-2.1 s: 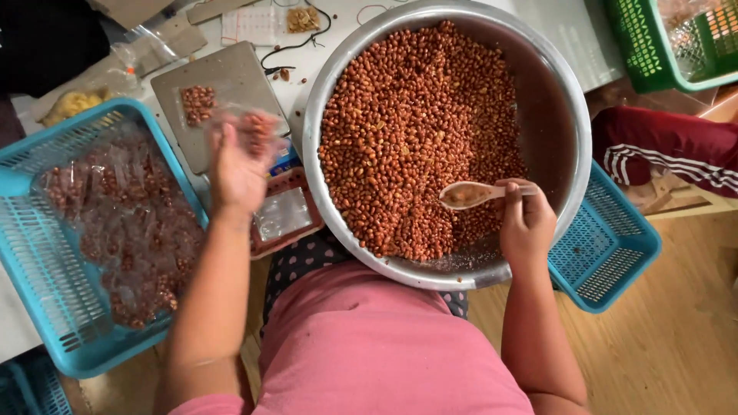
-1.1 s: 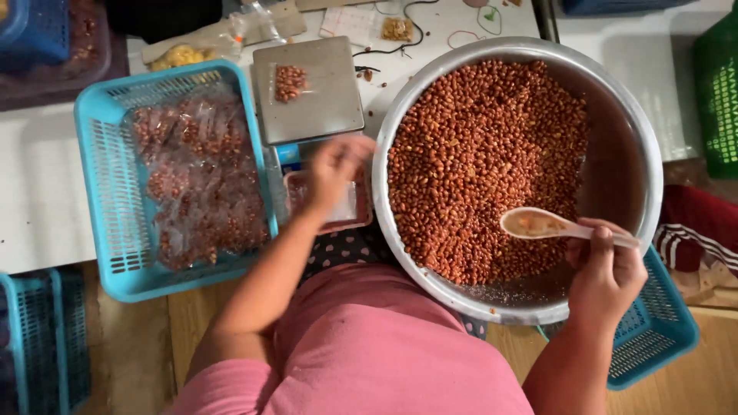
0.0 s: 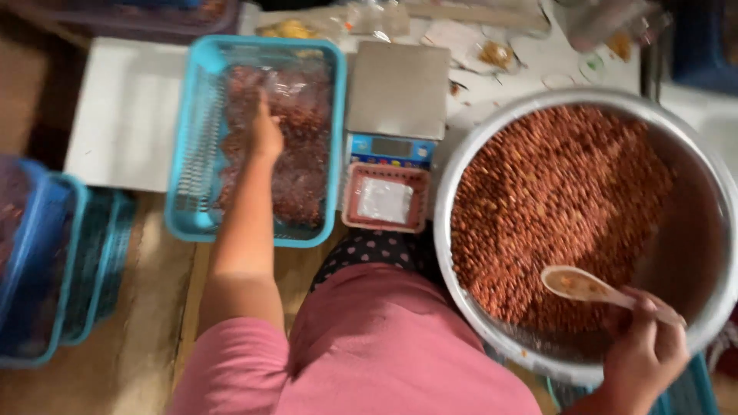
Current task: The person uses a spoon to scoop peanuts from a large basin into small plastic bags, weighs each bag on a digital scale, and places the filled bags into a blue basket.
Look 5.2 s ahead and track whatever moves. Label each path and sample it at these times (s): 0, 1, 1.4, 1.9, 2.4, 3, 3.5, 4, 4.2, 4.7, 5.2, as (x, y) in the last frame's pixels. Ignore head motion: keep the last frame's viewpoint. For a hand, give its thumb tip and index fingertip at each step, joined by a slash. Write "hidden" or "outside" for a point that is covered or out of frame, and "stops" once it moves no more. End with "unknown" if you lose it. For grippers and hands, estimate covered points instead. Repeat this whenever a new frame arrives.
white plastic spoon: (603, 293) (493, 286) (542, 268) (634, 268) (643, 285) (551, 292) (575, 289) (577, 289) (573, 283) (623, 252) (592, 289)
small clear bag of peanuts: hidden hidden (402, 190) (522, 261) (532, 255) (390, 107) stops
small clear bag of peanuts: hidden hidden hidden hidden hidden hidden hidden hidden (408, 186) (530, 255) (516, 178)
left hand: (269, 120)/(259, 88) (378, 212)/(391, 192) (403, 181)/(412, 185) (524, 278)/(528, 261) (541, 252)/(554, 258) (409, 191)/(411, 181) (385, 216)/(389, 187) (386, 199)/(390, 195) (403, 175)/(412, 178) (529, 261)/(527, 250) (512, 183)/(514, 188)
right hand: (646, 301)/(633, 294) (519, 281)/(509, 287) (579, 271)/(563, 266) (691, 280)/(662, 270) (699, 300)/(673, 289) (564, 285)/(551, 294) (609, 288)/(590, 283) (615, 291)/(597, 286) (615, 285)/(598, 278) (675, 263)/(652, 256) (625, 290)/(618, 294)

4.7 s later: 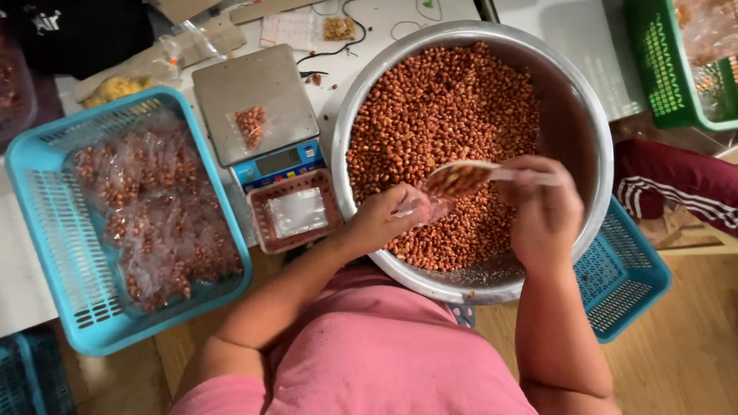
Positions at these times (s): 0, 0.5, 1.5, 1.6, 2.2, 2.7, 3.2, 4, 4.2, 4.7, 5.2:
white plastic spoon: (484, 174) (494, 210) (506, 191) (505, 192) (519, 205) (490, 212) (482, 214) (506, 210) (504, 206) (518, 205) (506, 218)
small clear bag of peanuts: (249, 124) (249, 124) (422, 222) (429, 222) (277, 156) (245, 105) (243, 117) stops
small clear bag of peanuts: (423, 209) (371, 149) (236, 95) (236, 95) (236, 95) (290, 102) (413, 208) (425, 232) (424, 231) (372, 201) (259, 201)
left hand: (428, 213)/(423, 204) (374, 154)/(377, 157) (430, 245)/(443, 208) (434, 248)/(447, 200) (283, 146)/(289, 138) (294, 94)/(266, 60) (415, 236)/(421, 183) (430, 256)/(443, 221) (432, 256)/(439, 218) (379, 199)/(392, 201) (253, 119)/(251, 104)
right hand: (522, 165)/(508, 167) (517, 198)/(515, 204) (550, 180)/(530, 180) (552, 184)/(529, 182) (555, 199)/(543, 199) (520, 209)/(508, 207) (506, 204)/(501, 206) (541, 206)/(524, 205) (541, 201)/(522, 198) (559, 198)/(543, 197) (535, 211)/(524, 211)

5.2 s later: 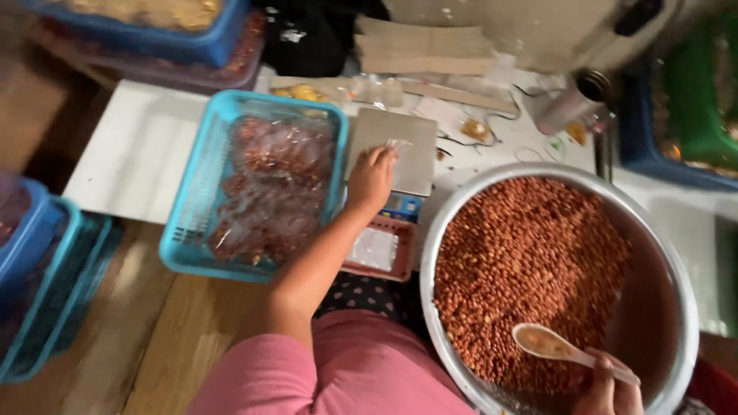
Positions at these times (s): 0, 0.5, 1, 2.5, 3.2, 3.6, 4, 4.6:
white plastic spoon: (567, 352) (564, 340) (516, 340) (589, 342) (521, 337) (531, 335) (579, 319) (575, 318)
small clear bag of peanuts: (386, 151) (295, 182) hidden hidden hidden hidden hidden hidden
small clear bag of peanuts: (367, 220) (295, 185) hidden hidden hidden hidden hidden hidden
small clear bag of peanuts: hidden hidden hidden (488, 254) (385, 162) stops
small clear bag of peanuts: hidden hidden hidden hidden hidden (398, 238) (495, 312) (501, 308)
left hand: (391, 159)/(395, 149) (295, 168)/(316, 174) (364, 247)/(364, 250) (489, 235)/(497, 253) (352, 254)/(345, 253) (387, 233)/(396, 228) (497, 329)/(501, 328) (509, 328)/(522, 314)
right hand: (602, 360)/(589, 355) (597, 345)/(590, 341) (524, 333)/(519, 347) (629, 351)/(612, 346) (543, 335)/(531, 334) (565, 336)/(550, 331) (625, 331)/(606, 320) (619, 330)/(601, 321)

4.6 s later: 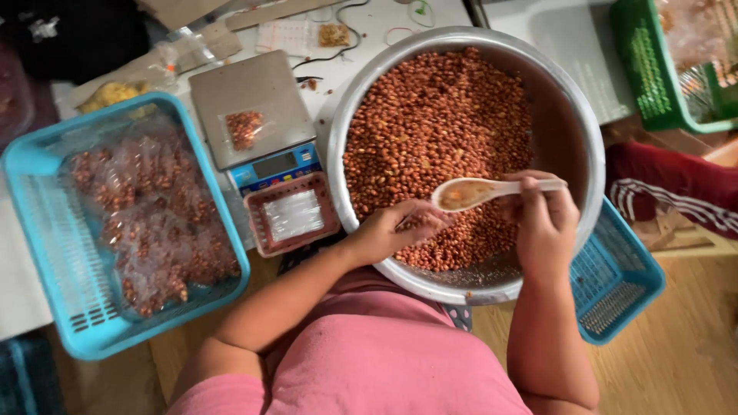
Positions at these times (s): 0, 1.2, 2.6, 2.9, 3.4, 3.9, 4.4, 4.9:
white plastic spoon: (490, 189) (488, 197) (509, 205) (519, 211) (448, 239) (477, 236) (456, 227) (480, 195)
small clear bag of peanuts: (242, 128) (412, 218) (162, 176) (160, 192) hidden hidden hidden hidden
small clear bag of peanuts: (417, 221) (229, 105) (148, 176) (155, 189) hidden hidden hidden hidden
left hand: (439, 230)/(446, 210) (417, 244)/(427, 200) (154, 168)/(123, 163) (146, 191)/(141, 186) (290, 235)/(289, 234) (293, 226)/(291, 209) (295, 231)/(298, 204) (396, 212)/(398, 218)
right hand: (529, 180)/(513, 178) (527, 191)/(511, 188) (543, 201)/(533, 199) (554, 207)/(545, 205) (458, 225)/(456, 235) (501, 221)/(495, 229) (474, 210)/(467, 217) (515, 182)/(499, 182)

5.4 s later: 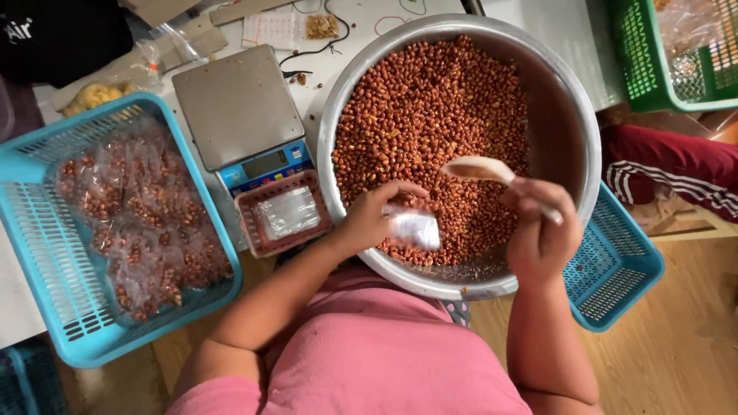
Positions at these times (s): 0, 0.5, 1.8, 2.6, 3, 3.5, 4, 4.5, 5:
white plastic spoon: (498, 175) (450, 220) (428, 223) (461, 210) (480, 180) (468, 188) (441, 225) (465, 211) (498, 199)
small clear bag of peanuts: (413, 227) (437, 187) (257, 117) (243, 117) (243, 117) (243, 117) (243, 117) (292, 129) (421, 225)
small clear bag of peanuts: hidden hidden hidden (290, 195) (403, 213) (409, 219) (221, 107) (212, 107) (212, 107)
left hand: (418, 226)/(426, 198) (429, 183)/(434, 184) (272, 121)/(268, 105) (280, 187)/(294, 188) (409, 223)/(408, 217) (422, 234)/(421, 214) (237, 101)/(232, 89) (287, 126)/(278, 115) (427, 250)/(437, 196)
right hand: (531, 195)/(511, 187) (459, 211)/(453, 218) (438, 208)/(434, 218) (489, 199)/(476, 198) (528, 175)/(511, 171) (507, 178)/(491, 176) (463, 216)/(456, 214) (494, 205)/(484, 203) (537, 196)/(518, 193)

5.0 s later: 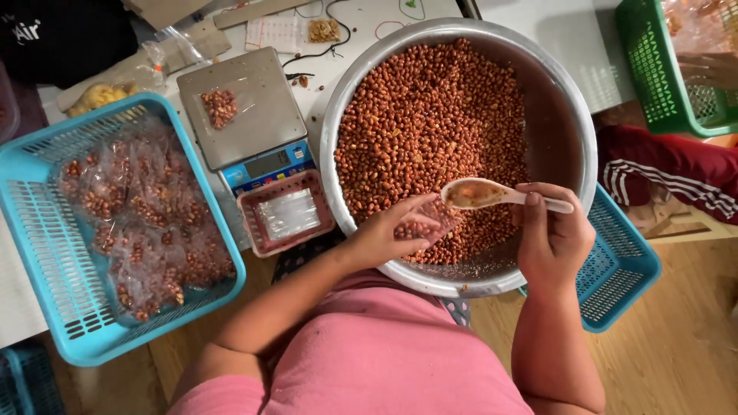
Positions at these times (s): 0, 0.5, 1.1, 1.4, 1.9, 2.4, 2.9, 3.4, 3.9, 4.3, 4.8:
white plastic spoon: (498, 195) (508, 193) (501, 200) (475, 193) (470, 228) (446, 216) (459, 194) (461, 184) (494, 213) (459, 225) (460, 212)
small clear bag of peanuts: (422, 222) (350, 183) (233, 129) (108, 206) hidden hidden hidden hidden hidden hidden hidden
small clear bag of peanuts: (219, 107) (219, 107) (239, 130) (109, 205) hidden hidden hidden hidden hidden hidden hidden
small clear bag of peanuts: hidden hidden hidden hidden hidden hidden (364, 213) (414, 211) (280, 138) (240, 139) (240, 139)
left hand: (428, 247)/(438, 194) (357, 177)/(369, 185) (227, 122)/(215, 104) (105, 195)/(100, 192) (240, 190)/(239, 194) (300, 231)/(296, 208) (344, 189)/(368, 208) (414, 232)/(414, 213) (283, 142)/(296, 133) (298, 202)/(299, 191) (283, 228)/(282, 231)
right hand: (537, 190)/(518, 188) (548, 185)/(536, 186) (537, 191)/(528, 190) (509, 184)/(501, 188) (502, 216)/(491, 212) (457, 203)/(450, 207) (489, 179)/(478, 182) (495, 175)/(482, 174) (515, 197)/(510, 203) (462, 218)/(456, 225) (483, 197)/(477, 195)

